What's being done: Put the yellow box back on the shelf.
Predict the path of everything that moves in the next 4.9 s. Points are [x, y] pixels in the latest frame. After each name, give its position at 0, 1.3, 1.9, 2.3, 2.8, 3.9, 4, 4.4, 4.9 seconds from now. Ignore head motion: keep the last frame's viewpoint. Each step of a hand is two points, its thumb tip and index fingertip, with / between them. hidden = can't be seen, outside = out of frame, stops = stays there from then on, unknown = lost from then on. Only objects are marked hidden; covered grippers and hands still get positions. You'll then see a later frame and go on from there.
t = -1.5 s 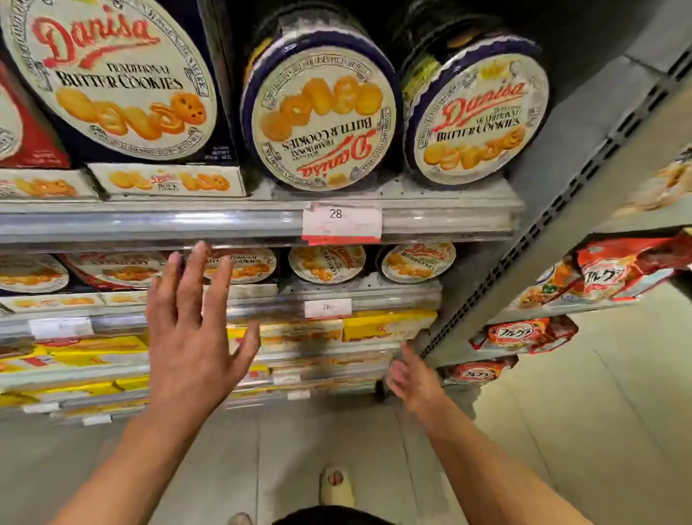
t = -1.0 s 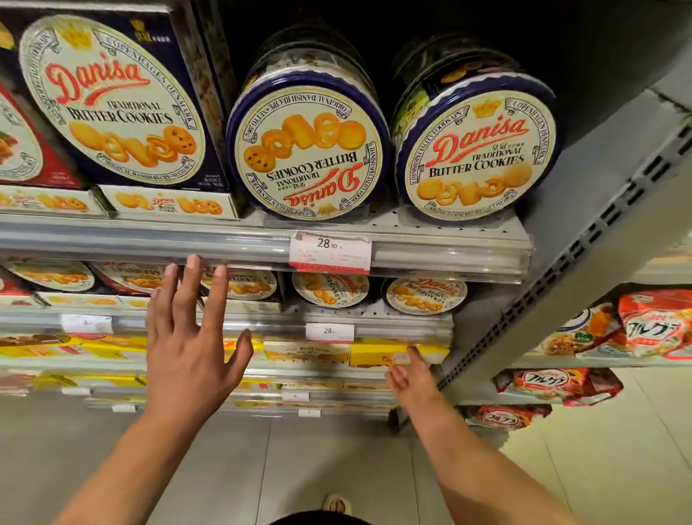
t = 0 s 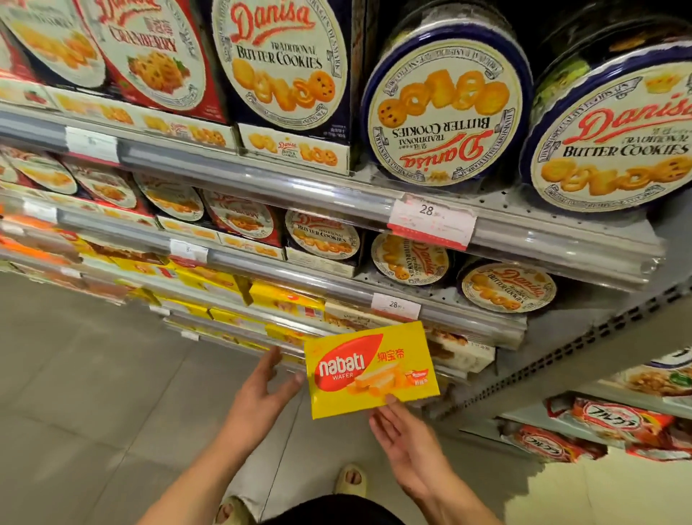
yellow Nabati wafer box: [371, 369] outside outside [9, 304] [15, 287] [137, 297] [140, 293] [161, 289] [182, 287]
white and brown Lila wafer box: hidden [120, 250] [120, 250] [120, 250] [122, 252] [47, 313] [55, 312] [77, 305] [101, 291]
left hand: [306, 377]/[282, 342] outside outside outside outside outside/[5, 243] outside/[6, 236] [27, 256]/[26, 230] [42, 243]/[55, 233]
right hand: [386, 404]/[379, 395] [66, 344]/[70, 324] [89, 284]/[99, 250] [105, 258]/[118, 244] [119, 264]/[124, 261] [27, 296]/[59, 261] [39, 294]/[67, 261] [61, 280]/[89, 254] [84, 264]/[135, 249]

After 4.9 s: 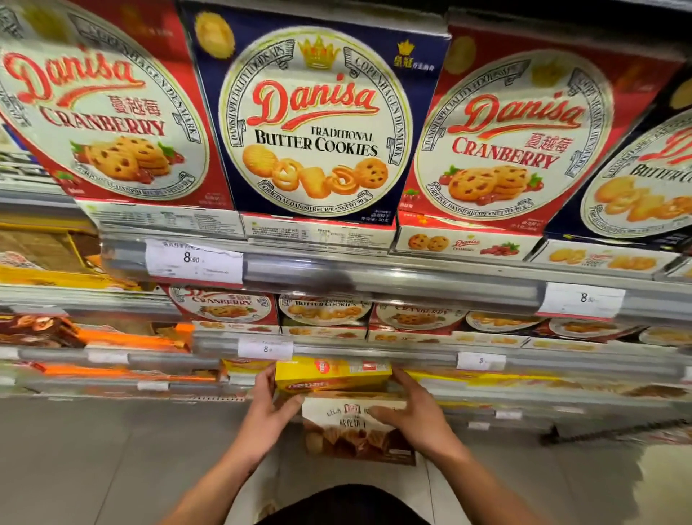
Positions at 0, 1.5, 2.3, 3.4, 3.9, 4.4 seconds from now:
yellow Nabati wafer box: [332, 373] [329, 350] [329, 350] [329, 350] hidden hidden
white and brown Lila wafer box: [357, 429] [377, 426] [466, 500] outside outside outside
left hand: [308, 394]/[281, 369] [314, 408]/[300, 388] [423, 491]/[415, 468] outside outside outside
right hand: [370, 409]/[392, 367] [397, 420]/[408, 385] [514, 493]/[549, 517] outside outside outside

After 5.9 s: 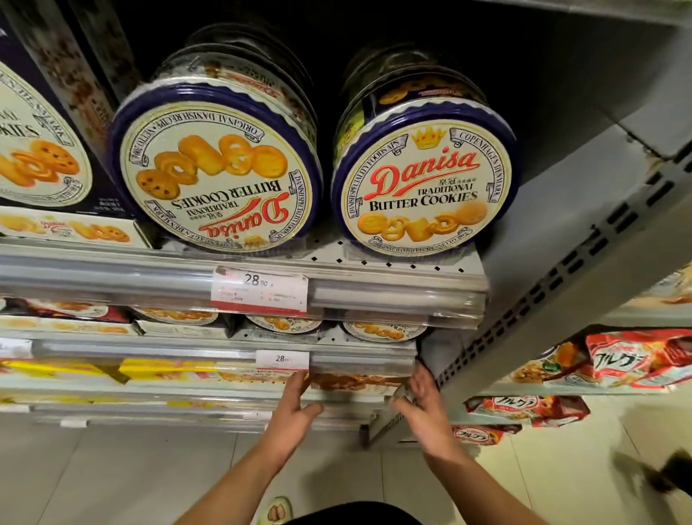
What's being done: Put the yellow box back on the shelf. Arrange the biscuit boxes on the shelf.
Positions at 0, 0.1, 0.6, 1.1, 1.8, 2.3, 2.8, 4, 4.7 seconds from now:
white and brown Lila wafer box: [357, 382] [357, 383] [343, 384] stops
red Danisa cranberry cookie box: [67, 299] [67, 299] [67, 299] [67, 299] [67, 299] [67, 299] [62, 296] outside outside
left hand: [320, 406]/[308, 366] [318, 406]/[308, 366] [307, 404]/[297, 368] [262, 437]/[255, 401] [82, 422]/[70, 387] [37, 402]/[5, 345] [48, 405]/outside outside outside
right hand: [390, 402]/[412, 361] [389, 404]/[412, 363] [400, 405]/[418, 375] [362, 426]/[352, 368] [308, 419]/[334, 363] [199, 404]/[217, 353] [49, 326]/[71, 292] outside outside

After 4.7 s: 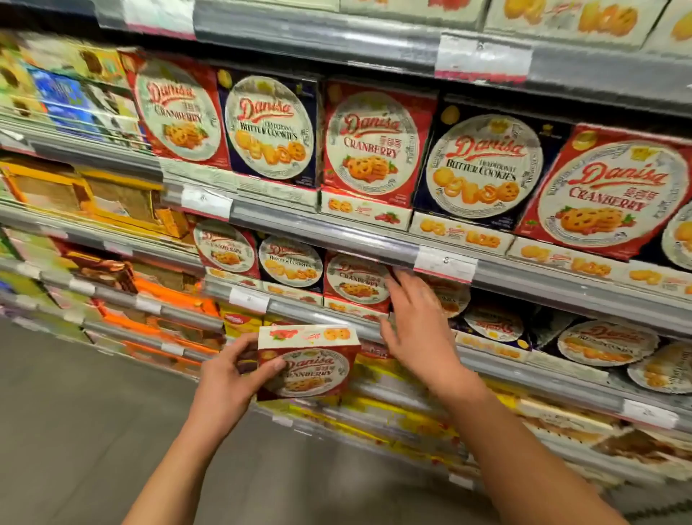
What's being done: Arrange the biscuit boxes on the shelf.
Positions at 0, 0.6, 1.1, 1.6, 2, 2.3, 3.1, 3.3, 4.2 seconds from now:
red Danisa cranberry cookie box: [307, 363] [246, 343] [231, 338] [189, 319] [221, 309] [274, 299] [278, 264] [281, 263] [286, 266]
blue Danisa butter cookie box: [291, 261] [291, 261] [285, 265] [282, 293] [314, 369] [300, 364] [275, 324] [283, 321] [291, 320]
left hand: [280, 366]/[276, 340] [213, 340]/[209, 316] [197, 335]/[193, 314] [153, 324]/[148, 305] [193, 312]/[184, 290] [243, 298]/[238, 276] [251, 262]/[241, 242] [254, 272]/[237, 242] [260, 270]/[249, 239]
right hand: [383, 321]/[391, 281] [340, 287]/[351, 257] [308, 277]/[313, 256] [306, 304]/[302, 273] [310, 340]/[308, 299] [296, 327]/[310, 286] [283, 298]/[307, 263] [288, 293]/[313, 258] [297, 291]/[316, 257]

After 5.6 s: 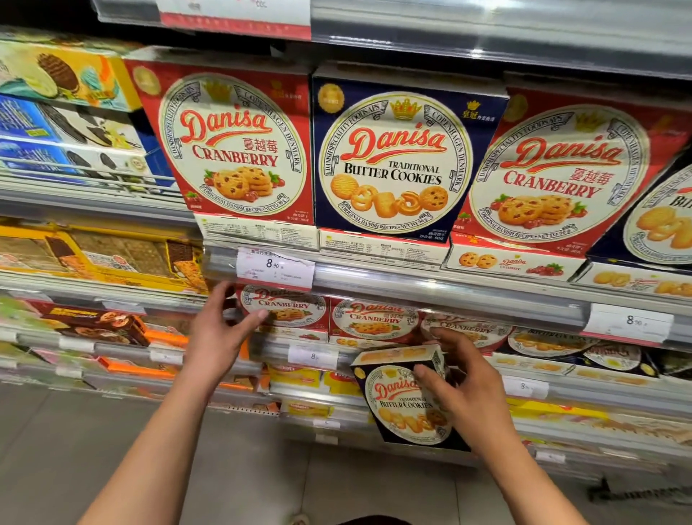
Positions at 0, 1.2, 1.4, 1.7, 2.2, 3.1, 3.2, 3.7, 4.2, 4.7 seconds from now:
blue Danisa butter cookie box: [409, 399] [455, 408] [492, 416] [577, 430] [663, 420] [649, 362] [637, 362] [613, 353] [643, 358] [651, 354]
left hand: [267, 311]/[242, 283] [414, 422]/[388, 378] [460, 434]/[447, 403] [544, 447]/[528, 412] [657, 448]/[625, 399] [584, 395]/[587, 327] [582, 395]/[586, 327] [572, 391]/[589, 326] [566, 396]/[588, 325] [571, 399]/[596, 329]
right hand: [416, 372]/[428, 335] [511, 384]/[515, 350] [550, 400]/[564, 367] [628, 450]/[641, 398] outside [690, 377]/outside [681, 372]/outside [670, 397]/[654, 360] [677, 384]/outside outside

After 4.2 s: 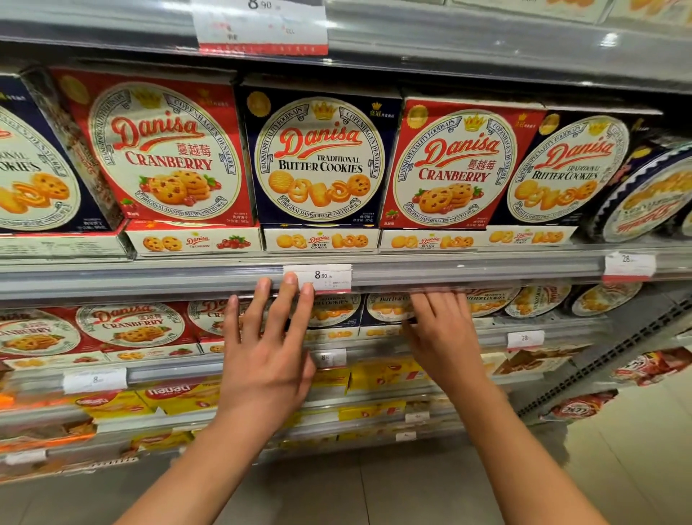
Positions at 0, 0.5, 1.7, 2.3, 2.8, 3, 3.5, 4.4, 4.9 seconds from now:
red Danisa cranberry cookie box: [456, 168] [456, 168] [444, 173] [423, 256] [290, 300] [253, 296] [212, 273] [10, 174] [57, 168]
blue Danisa butter cookie box: [38, 168] [38, 168] [38, 168] [38, 168] [32, 159] [49, 162] [54, 221] [74, 353] [82, 343]
left hand: [301, 355]/[299, 287] [300, 356]/[300, 288] [308, 363]/[303, 287] [227, 302]/[207, 241] outside outside outside outside outside
right hand: [409, 323]/[414, 299] [450, 248]/[466, 203] [499, 188]/[523, 122] [473, 269]/[466, 195] [281, 300]/[277, 217] [216, 290]/[218, 209] [118, 258]/[145, 177] outside [1, 187]/outside

